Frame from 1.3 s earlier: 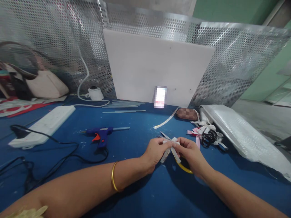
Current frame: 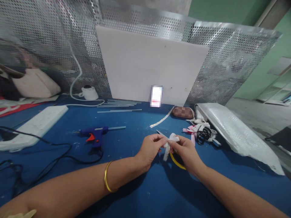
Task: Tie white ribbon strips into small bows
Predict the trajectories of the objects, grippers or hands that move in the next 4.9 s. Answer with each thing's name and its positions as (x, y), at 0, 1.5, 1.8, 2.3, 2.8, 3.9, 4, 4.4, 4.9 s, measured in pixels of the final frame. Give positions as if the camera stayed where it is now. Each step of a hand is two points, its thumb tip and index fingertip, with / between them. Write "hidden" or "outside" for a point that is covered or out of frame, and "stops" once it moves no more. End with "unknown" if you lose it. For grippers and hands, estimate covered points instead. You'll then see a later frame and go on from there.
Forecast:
white ribbon bow: (170, 143) (164, 145) (162, 149) (163, 149) (163, 151) (160, 149) (161, 149) (165, 153) (164, 151)
left hand: (168, 139)/(169, 141) (165, 148)/(164, 147) (165, 150)/(163, 151) (165, 147)/(164, 149) (169, 155)/(166, 155) (166, 148)/(164, 150) (167, 150)/(165, 151) (168, 152)/(165, 156) (165, 148)/(164, 144)
right hand: (169, 141)/(170, 145) (170, 139)/(168, 143) (166, 144)/(165, 145) (165, 145)/(165, 148) (164, 146)/(166, 149) (165, 146)/(165, 148) (166, 146)/(164, 145) (165, 146)/(166, 149) (167, 145)/(167, 149)

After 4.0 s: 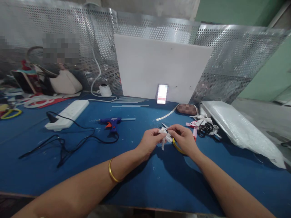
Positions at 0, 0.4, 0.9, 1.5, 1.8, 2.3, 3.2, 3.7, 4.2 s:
left hand: (169, 134)/(168, 136) (171, 136)/(168, 139) (168, 132)/(168, 131) (170, 133)/(168, 138) (171, 135)/(167, 140) (165, 130)/(165, 134) (166, 131)/(166, 135) (166, 131)/(165, 132) (168, 132)/(166, 134)

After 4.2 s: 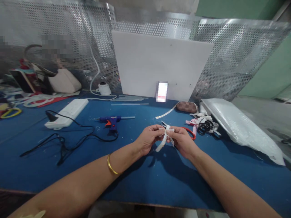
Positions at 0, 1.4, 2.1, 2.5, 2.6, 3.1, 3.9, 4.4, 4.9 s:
white ribbon bow: (167, 132) (162, 131) (163, 127) (163, 127) (163, 128) (162, 128) (165, 136) (166, 134) (167, 131)
left hand: (167, 130)/(165, 132) (165, 131)/(162, 134) (164, 126)/(164, 130) (166, 127)/(165, 132) (166, 129)/(164, 133) (165, 131)/(160, 135) (167, 135)/(162, 139) (165, 133)/(164, 135) (166, 127)/(165, 132)
right hand: (165, 131)/(166, 135) (164, 138)/(162, 141) (165, 130)/(166, 140) (164, 132)/(167, 141) (164, 133)/(167, 141) (163, 134)/(167, 143) (164, 131)/(165, 134) (166, 130)/(167, 134) (170, 127)/(169, 131)

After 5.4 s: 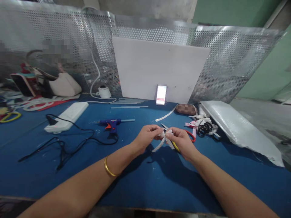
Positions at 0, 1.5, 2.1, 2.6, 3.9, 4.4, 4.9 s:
left hand: (165, 129)/(164, 135) (168, 136)/(165, 141) (166, 134)/(166, 135) (165, 132)/(164, 135) (166, 132)/(163, 136) (165, 131)/(164, 134) (165, 133)/(161, 136)
right hand: (166, 134)/(167, 137) (167, 131)/(166, 137) (168, 129)/(168, 134) (165, 134)/(166, 133) (166, 135)/(165, 138) (163, 137)/(164, 141) (163, 138)/(168, 145)

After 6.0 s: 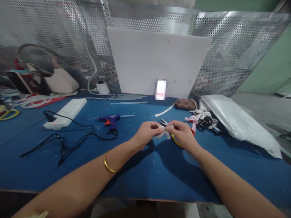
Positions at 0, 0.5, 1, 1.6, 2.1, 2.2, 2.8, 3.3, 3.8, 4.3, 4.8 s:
left hand: (166, 130)/(164, 131) (165, 126)/(165, 129) (164, 125)/(164, 129) (166, 128)/(164, 131) (164, 124)/(164, 128) (164, 124)/(163, 127) (164, 124)/(164, 127) (166, 128)/(164, 133) (164, 125)/(163, 129) (164, 124)/(162, 130) (163, 122)/(163, 129)
right hand: (166, 127)/(167, 129) (168, 126)/(167, 129) (166, 128)/(167, 131) (166, 129)/(168, 131) (166, 128)/(166, 129) (166, 128)/(166, 129) (166, 127)/(166, 127) (166, 127)/(167, 129) (171, 120)/(169, 125) (169, 123)/(169, 126) (168, 125)/(169, 128)

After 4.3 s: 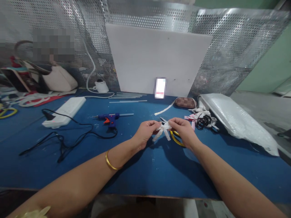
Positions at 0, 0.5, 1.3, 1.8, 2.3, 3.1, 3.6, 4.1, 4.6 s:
white ribbon strip: (165, 110) (165, 110) (165, 110) (169, 108) (171, 105) (175, 93) (170, 96) (170, 91) (165, 80)
left hand: (164, 122)/(162, 128) (162, 121)/(162, 127) (163, 124)/(161, 128) (164, 113)/(163, 112) (169, 108)/(167, 108) (174, 92)/(173, 99) (175, 94)/(180, 99) (173, 88)/(178, 89) (168, 84)/(168, 75)
right hand: (169, 121)/(168, 124) (168, 124)/(169, 126) (182, 122)/(181, 113) (153, 154)/(146, 149) (155, 147)/(147, 142) (177, 93)/(172, 94) (177, 98)/(171, 95) (178, 95)/(174, 97) (175, 96)/(173, 99)

